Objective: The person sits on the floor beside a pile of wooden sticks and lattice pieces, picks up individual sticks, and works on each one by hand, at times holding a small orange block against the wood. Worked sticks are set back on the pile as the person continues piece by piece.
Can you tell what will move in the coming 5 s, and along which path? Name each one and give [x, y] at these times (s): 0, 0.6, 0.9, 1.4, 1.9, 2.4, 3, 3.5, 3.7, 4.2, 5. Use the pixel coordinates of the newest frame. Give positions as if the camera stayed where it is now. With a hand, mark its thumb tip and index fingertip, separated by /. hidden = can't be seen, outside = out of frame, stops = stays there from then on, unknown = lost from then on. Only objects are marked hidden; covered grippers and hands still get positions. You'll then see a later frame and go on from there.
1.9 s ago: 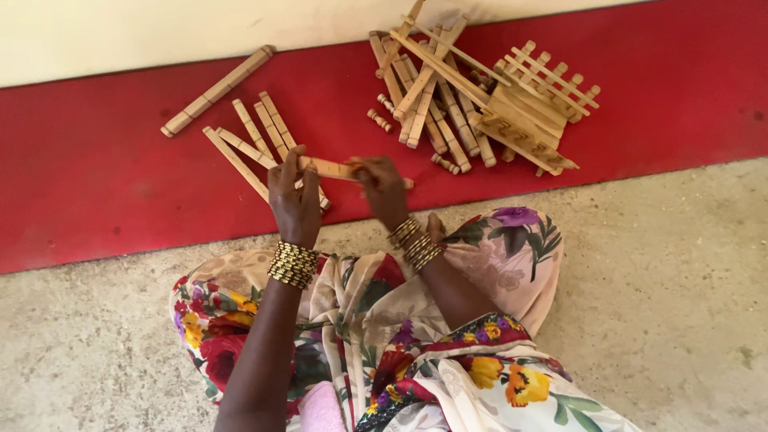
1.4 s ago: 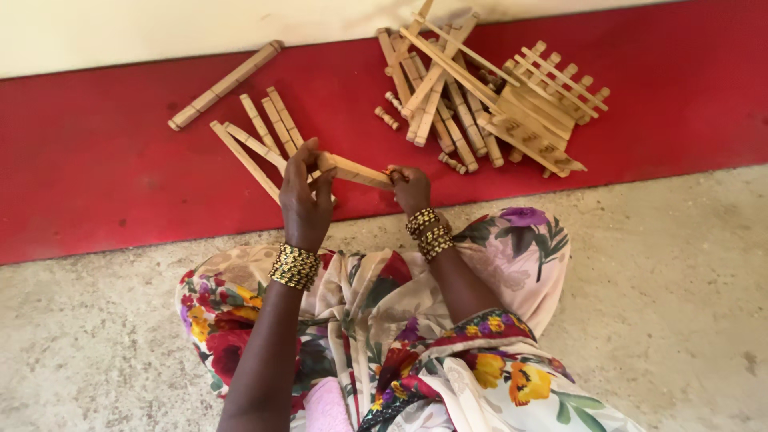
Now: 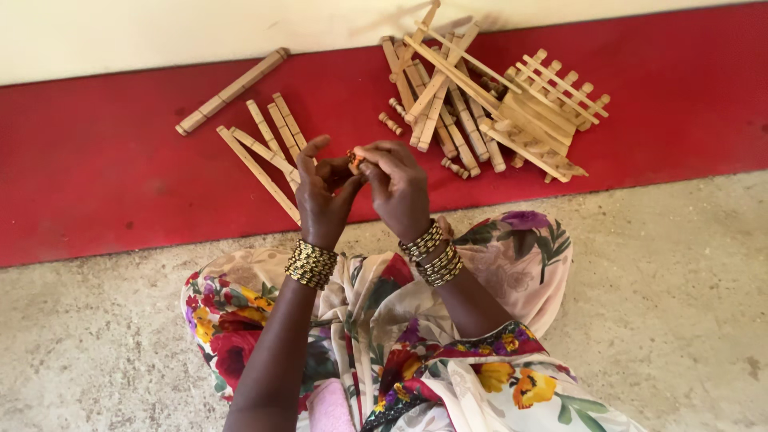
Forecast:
grooved wooden stick: [346, 170] [354, 173] [360, 179] [349, 171] [364, 182] [354, 174] [351, 167] [350, 185] [353, 186] [354, 176] [352, 184]
small orange block: [355, 162] [365, 162] [381, 175] [355, 161] [414, 190] [359, 164] [354, 155] [403, 189] [410, 189] [365, 175] [351, 174]
left hand: [360, 173]/[327, 138] [370, 172]/[331, 132] [345, 175]/[337, 157] [341, 165]/[327, 156] [329, 170]/[321, 152] [337, 162]/[327, 147] [342, 166]/[335, 147] [303, 169]/[304, 168] [304, 173]/[303, 171] [340, 164]/[334, 149] [337, 182]/[324, 151]
right hand: [363, 169]/[355, 154] [374, 159]/[370, 151] [381, 169]/[377, 162] [369, 169]/[363, 153] [414, 185]/[413, 182] [369, 166]/[367, 152] [362, 163]/[360, 146] [402, 179]/[400, 177] [410, 176]/[410, 180] [373, 171]/[369, 160] [372, 178]/[369, 166]

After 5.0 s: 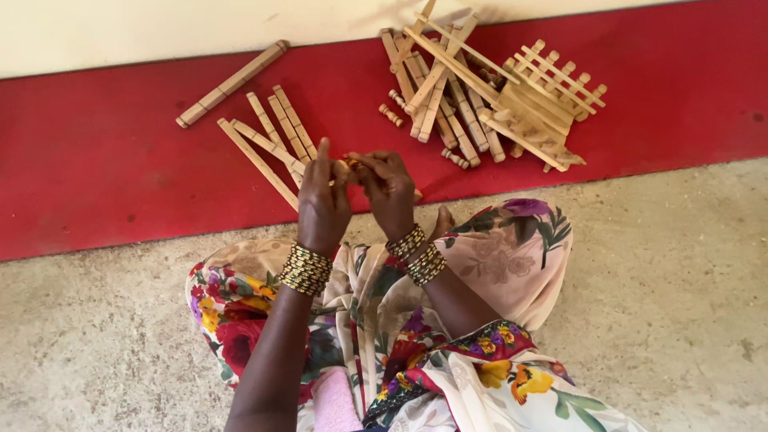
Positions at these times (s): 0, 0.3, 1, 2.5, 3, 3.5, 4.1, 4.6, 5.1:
grooved wooden stick: [354, 174] [366, 181] [354, 182] [343, 157] [357, 139] [339, 126] [342, 117] [342, 116] [351, 120]
small orange block: [352, 166] [405, 183] [365, 175] [351, 148] [383, 157] [338, 108] [346, 108] [347, 108] [362, 122]
left hand: [339, 173]/[326, 142] [333, 171]/[329, 152] [331, 167]/[329, 158] [346, 159]/[332, 144] [350, 134]/[339, 133] [329, 116]/[331, 114] [340, 111]/[331, 98] [346, 112]/[328, 96] [336, 109]/[338, 79]
right hand: [373, 169]/[369, 158] [398, 177]/[396, 179] [370, 169]/[368, 162] [367, 153]/[361, 144] [377, 150]/[371, 146] [352, 119]/[347, 103] [356, 119]/[353, 106] [357, 121]/[352, 108] [362, 123]/[357, 112]

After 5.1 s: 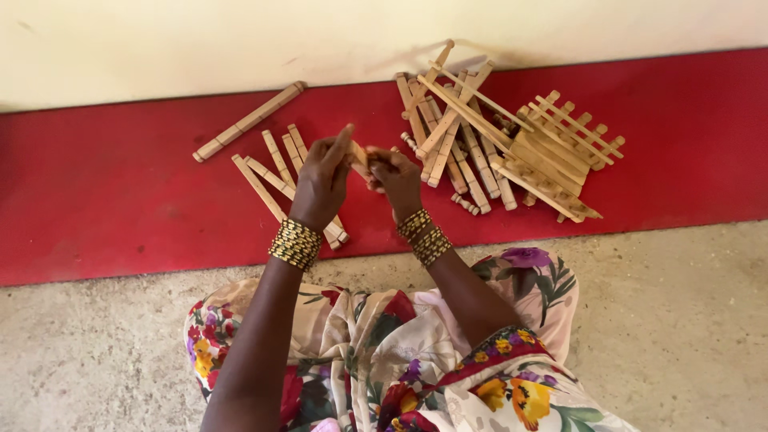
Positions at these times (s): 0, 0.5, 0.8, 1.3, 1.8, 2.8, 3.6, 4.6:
grooved wooden stick: [361, 163] [349, 165] [330, 163] [348, 159] [380, 213] [370, 235] [358, 217] [370, 211]
small orange block: [373, 162] [363, 167] [373, 188] [375, 203] [365, 222] [401, 204] [370, 208] [346, 208]
left hand: [347, 152]/[350, 124] [350, 165]/[344, 151] [317, 149]/[321, 146] [364, 200]/[369, 215] [360, 232]/[371, 243] [357, 277]/[344, 246] [354, 231]/[344, 211] [357, 228]/[361, 215]
right hand: [374, 163]/[369, 152] [363, 175]/[362, 160] [363, 195]/[363, 182] [370, 208]/[369, 201] [369, 223]/[365, 212] [393, 201]/[390, 195] [365, 207]/[362, 199] [349, 221]/[344, 211]

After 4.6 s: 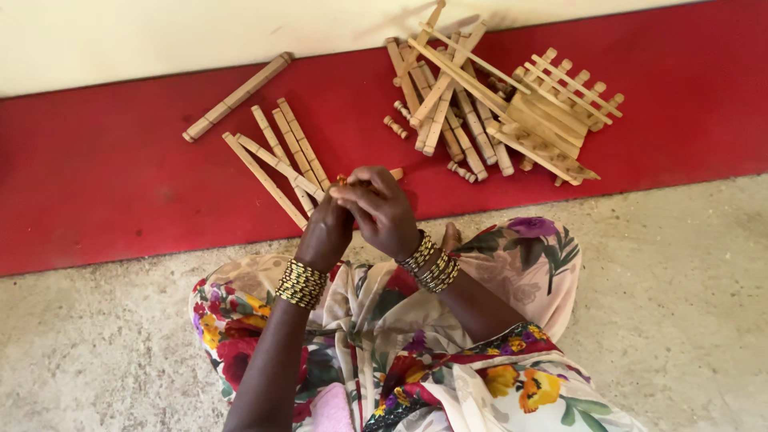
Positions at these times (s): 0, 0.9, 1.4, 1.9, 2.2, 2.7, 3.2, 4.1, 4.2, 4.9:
grooved wooden stick: [366, 184] [358, 199] [356, 189] [360, 189] [351, 189] [353, 189] [357, 187] [368, 196] [364, 193] [354, 197]
small orange block: [341, 181] [372, 191] [362, 183] [374, 177] [365, 180] [369, 172] [384, 176] [412, 173] [401, 175] [387, 180]
left hand: [353, 201]/[357, 188] [352, 210]/[346, 192] [342, 204]/[335, 187] [351, 200]/[343, 185] [338, 197]/[332, 184] [340, 200]/[333, 186] [342, 199]/[333, 186] [341, 215]/[335, 196] [337, 216]/[328, 194] [329, 218]/[323, 200]
right hand: [344, 194]/[339, 184] [373, 179]/[365, 188] [361, 186]/[356, 172] [377, 171]/[370, 163] [370, 189]/[356, 171] [372, 180]/[365, 169] [379, 176]/[382, 163] [407, 165]/[403, 163] [394, 167]/[392, 166] [372, 178]/[371, 173]

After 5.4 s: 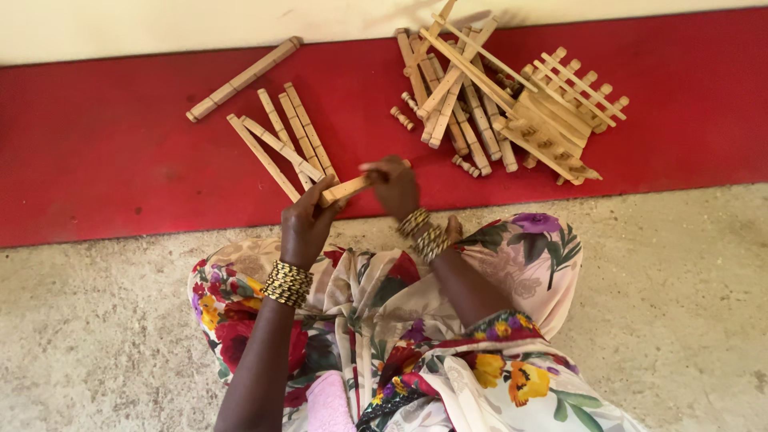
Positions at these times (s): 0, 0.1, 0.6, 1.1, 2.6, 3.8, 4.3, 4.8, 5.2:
grooved wooden stick: [358, 184] [360, 183] [353, 168] [358, 175] [364, 180] [374, 182] [366, 179] [371, 175] [374, 178]
small orange block: [373, 176] [394, 170] [350, 174] [353, 174] [388, 171] [409, 173] [390, 174] [364, 176] [417, 174]
left hand: [337, 205]/[328, 182] [341, 198]/[330, 182] [313, 174]/[306, 162] [331, 181]/[318, 153] [338, 187]/[337, 167] [356, 190]/[351, 173] [345, 184]/[324, 163] [343, 180]/[340, 163] [345, 182]/[334, 158]
right hand: [370, 174]/[363, 169] [381, 168]/[376, 164] [361, 172]/[358, 164] [357, 171]/[354, 161] [373, 167]/[374, 162] [393, 171]/[395, 169] [388, 169]/[389, 164] [377, 175]/[374, 167] [404, 166]/[404, 168]

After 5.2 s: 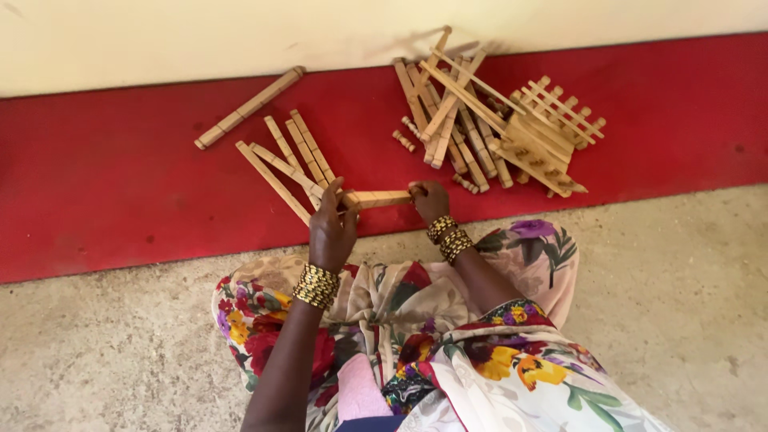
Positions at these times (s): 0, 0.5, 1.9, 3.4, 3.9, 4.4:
grooved wooden stick: [380, 198] [378, 193] [378, 175] [365, 190] [365, 175] [373, 191]
small orange block: [415, 191] [389, 186] [393, 177] [399, 204] [365, 164] [403, 200]
left hand: [353, 203]/[342, 181] [361, 198]/[353, 176] [374, 168]/[359, 148] [344, 180]/[341, 162] [362, 176]/[357, 155] [352, 183]/[349, 162]
right hand: [402, 184]/[402, 185] [387, 183]/[387, 182] [393, 168]/[388, 167] [393, 197]/[387, 195] [376, 175]/[369, 165] [395, 197]/[390, 189]

